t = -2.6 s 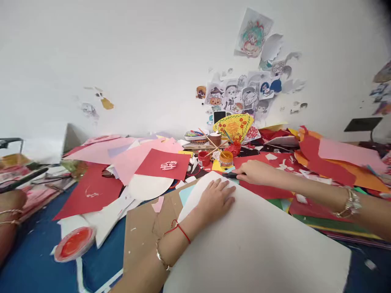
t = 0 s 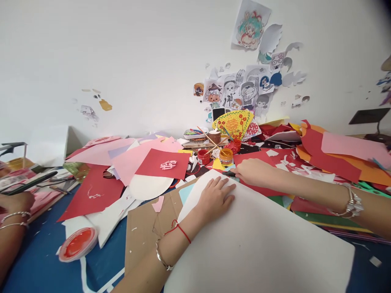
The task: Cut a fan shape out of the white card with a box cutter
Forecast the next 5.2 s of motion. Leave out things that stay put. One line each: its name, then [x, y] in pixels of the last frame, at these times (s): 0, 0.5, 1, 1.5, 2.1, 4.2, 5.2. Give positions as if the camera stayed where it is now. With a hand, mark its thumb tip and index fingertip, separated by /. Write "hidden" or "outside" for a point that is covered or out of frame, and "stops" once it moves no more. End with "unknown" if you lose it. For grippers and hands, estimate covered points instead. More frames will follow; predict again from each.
white fan-shaped card: [252, 243] [251, 242] [251, 244] [251, 246] [252, 247] [250, 230] [238, 230]
black box cutter: [233, 174] [238, 178] [241, 179] [247, 182] [262, 190] hidden hidden
short white card strip: hidden hidden hidden hidden hidden [229, 176] [220, 159]
left hand: [233, 196]/[236, 187] [233, 197]/[237, 187] [233, 196]/[236, 186] [234, 197]/[237, 188] [234, 197]/[237, 188] [235, 194]/[237, 186] [221, 168]/[222, 171]
right hand: [239, 175]/[239, 176] [243, 179]/[242, 178] [247, 179]/[248, 182] [256, 182]/[250, 183] [268, 188]/[258, 188] unknown

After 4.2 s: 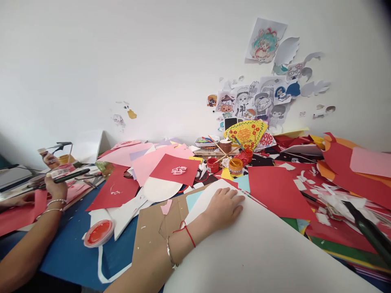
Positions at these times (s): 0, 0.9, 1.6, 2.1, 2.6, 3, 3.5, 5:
white fan-shaped card: [257, 248] [243, 247] [238, 244] [241, 254] [241, 256] [243, 256] [241, 258] [246, 259]
black box cutter: hidden hidden hidden [296, 200] [273, 191] [270, 201] [266, 198] [224, 185]
short white card strip: [237, 187] [228, 169] [197, 169] [191, 180] stops
left hand: [243, 207]/[246, 199] [229, 178]/[231, 181] [197, 175]/[198, 173] [233, 204]/[240, 197] [249, 234]/[257, 222] [254, 240]/[261, 225] [235, 203]/[234, 199] [245, 231]/[242, 206]

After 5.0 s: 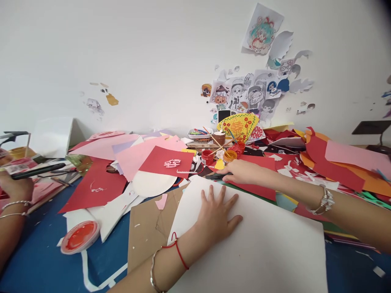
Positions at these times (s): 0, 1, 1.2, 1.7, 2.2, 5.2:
white fan-shaped card: [244, 243] [243, 248] [243, 248] [243, 248] [244, 249] [239, 249]
black box cutter: [221, 176] [239, 186] [241, 186] [247, 188] [254, 191] hidden
right hand: [225, 178]/[215, 173] [239, 186]/[229, 181] [243, 186]/[233, 183] [251, 190]/[241, 187] [255, 191]/[245, 188] unknown

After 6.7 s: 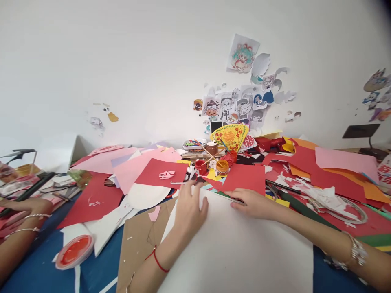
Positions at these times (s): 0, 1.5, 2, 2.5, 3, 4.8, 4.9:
black box cutter: [238, 199] [314, 218] stops
green paper sheet: [225, 195] [225, 195] [225, 195] [225, 195] [225, 195] [277, 141] [278, 147]
long white card strip: hidden [199, 185] [218, 164] [224, 192] [258, 172] stops
left hand: [203, 198]/[204, 185] [182, 184]/[182, 192] [179, 183]/[180, 191] stops
right hand: [231, 203]/[222, 194] [197, 186]/[198, 193] [218, 171]/[219, 176] [206, 188]/[213, 199] [224, 187]/[232, 202] [300, 142]/[295, 138] [302, 141]/[301, 135]

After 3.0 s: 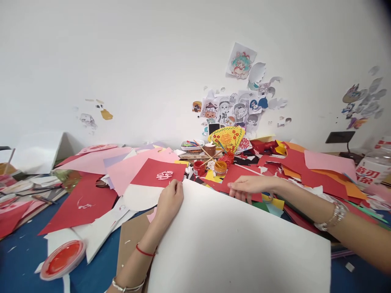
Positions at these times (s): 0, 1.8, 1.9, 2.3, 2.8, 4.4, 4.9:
white fan-shaped card: [233, 244] [231, 246] [231, 247] [230, 249] [242, 173] [240, 202] [190, 223]
green paper sheet: [260, 206] [272, 144] [273, 149] [326, 171] stops
left hand: [180, 183]/[179, 191] [180, 184]/[179, 193] [180, 184]/[179, 193] [181, 183]/[179, 192] [181, 185]/[178, 188] [193, 156]/[186, 150] [162, 281]/[158, 240]
right hand: [226, 186]/[233, 202] [293, 145]/[287, 142] [294, 144]/[293, 139] [248, 213]/[236, 205] [303, 183]/[299, 173] [307, 211]/[288, 192] [288, 210]/[266, 194]

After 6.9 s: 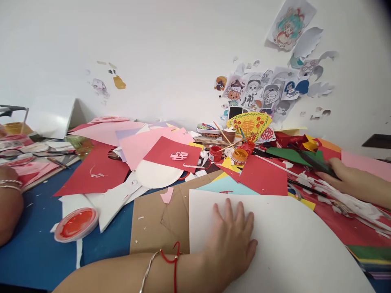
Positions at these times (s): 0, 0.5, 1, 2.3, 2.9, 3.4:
white fan-shaped card: [269, 248] [269, 252] [268, 251] [272, 257] stops
black box cutter: [324, 168] [234, 174] [218, 186] [214, 188] [231, 190] [245, 192]
left hand: [257, 239]/[252, 213] [254, 238]/[244, 208] [253, 239]/[244, 209] [251, 237]/[240, 208] [247, 235]/[235, 207] [247, 236]/[236, 208]
right hand: [319, 172]/[323, 172] [236, 186]/[236, 180] [224, 190]/[205, 185] [221, 189]/[203, 185] [242, 191]/[226, 188] [255, 192]/[238, 189]

